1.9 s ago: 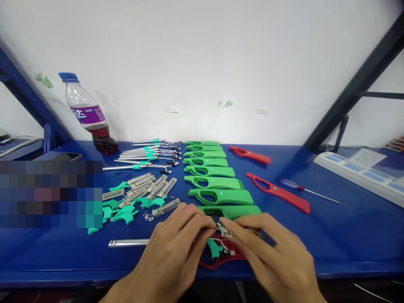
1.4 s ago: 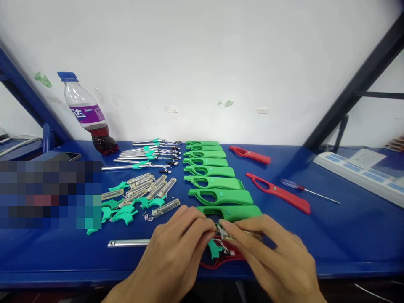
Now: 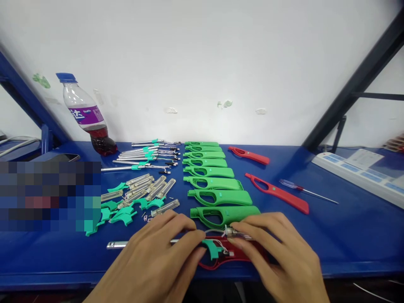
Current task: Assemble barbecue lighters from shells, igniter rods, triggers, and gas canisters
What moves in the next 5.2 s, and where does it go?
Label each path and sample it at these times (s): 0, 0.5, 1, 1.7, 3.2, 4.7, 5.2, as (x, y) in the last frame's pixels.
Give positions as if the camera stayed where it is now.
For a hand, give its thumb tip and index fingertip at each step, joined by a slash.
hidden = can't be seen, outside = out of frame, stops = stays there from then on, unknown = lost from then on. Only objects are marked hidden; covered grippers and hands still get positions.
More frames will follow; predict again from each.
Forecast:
red barbecue lighter body with metal rod: (221, 254) (227, 252) (227, 253) (228, 252) (231, 254) (224, 254) (214, 252)
red lighter shell half: (280, 194) (280, 194) (280, 194) (280, 194) (280, 194) (281, 192) (261, 215)
clear gas canister: (240, 234) (239, 241) (240, 242) (240, 242) (242, 244) (242, 246) hidden
left hand: (197, 240)/(209, 243) (221, 267)/(220, 245) (211, 259)/(218, 243) (207, 259)/(219, 243) (204, 257)/(223, 248) (183, 225)/(204, 223) (177, 234)/(196, 208)
right hand: (238, 234)/(234, 228) (243, 241)/(233, 236) (243, 242)/(231, 237) (243, 242)/(231, 236) (243, 242)/(228, 238) (294, 203)/(295, 194) unknown

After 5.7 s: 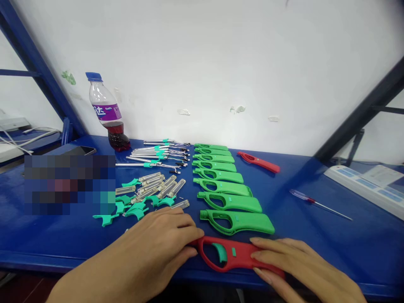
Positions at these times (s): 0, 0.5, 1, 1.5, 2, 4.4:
red barbecue lighter body with metal rod: (232, 254) (231, 254) (230, 256) (231, 255) (230, 256) (238, 244)
left hand: (185, 246)/(207, 243) (187, 239)/(203, 250) (182, 240)/(200, 255) (181, 247)/(201, 254) (161, 242)/(184, 242) (210, 239)/(222, 235)
right hand: (267, 270)/(253, 259) (268, 271)/(248, 258) (265, 272)/(248, 262) (255, 271)/(250, 262) (256, 269)/(253, 263) (273, 251)/(265, 236)

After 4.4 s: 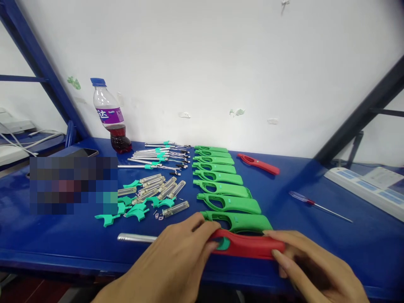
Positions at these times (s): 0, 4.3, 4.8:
red barbecue lighter body with metal rod: (237, 246) (198, 245) (197, 246)
left hand: (209, 240)/(221, 236) (257, 256)/(268, 268) (254, 254)/(263, 269)

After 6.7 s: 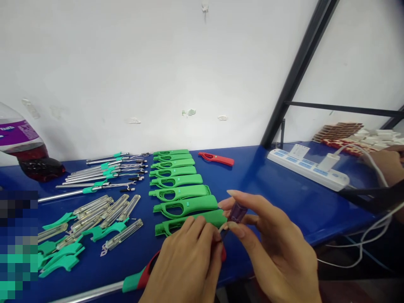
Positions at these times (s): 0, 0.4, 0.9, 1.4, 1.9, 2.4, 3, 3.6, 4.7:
screwdriver with clear purple handle: (232, 221) (229, 223) (224, 224) (232, 219) (225, 230) (227, 228) (228, 220) (223, 225) (237, 226)
left hand: (211, 241)/(217, 248) (209, 251)/(220, 248) (209, 257)/(222, 243) (209, 259)/(220, 246) stops
right hand: (235, 224)/(231, 195) (231, 226)/(225, 201) (225, 229)/(216, 206) (227, 223)/(230, 208) (233, 232)/(221, 227) (236, 227)/(225, 227) (237, 219)/(228, 211) (227, 227)/(221, 210) (224, 224)/(241, 204)

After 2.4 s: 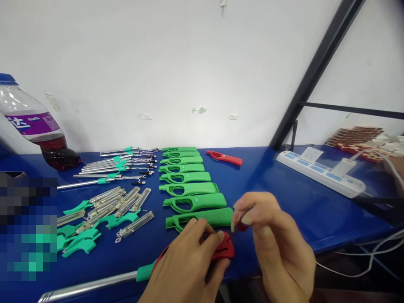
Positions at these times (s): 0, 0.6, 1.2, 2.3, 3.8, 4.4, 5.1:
screwdriver with clear purple handle: (241, 224) (242, 216) (236, 221) (251, 223) (245, 222) (243, 221) (240, 220)
right hand: (250, 224)/(241, 223) (249, 217)/(244, 208) (239, 224)/(237, 205) (236, 221)/(259, 201) (253, 219)/(249, 212) (252, 222)/(247, 203) (242, 220)/(243, 208)

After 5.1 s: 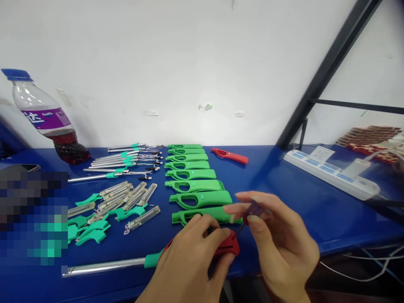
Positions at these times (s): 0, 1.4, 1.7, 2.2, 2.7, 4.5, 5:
right hand: (250, 218)/(252, 205) (245, 224)/(258, 209) (245, 221)/(253, 213) (248, 227)/(246, 207) (246, 222)/(258, 212) unknown

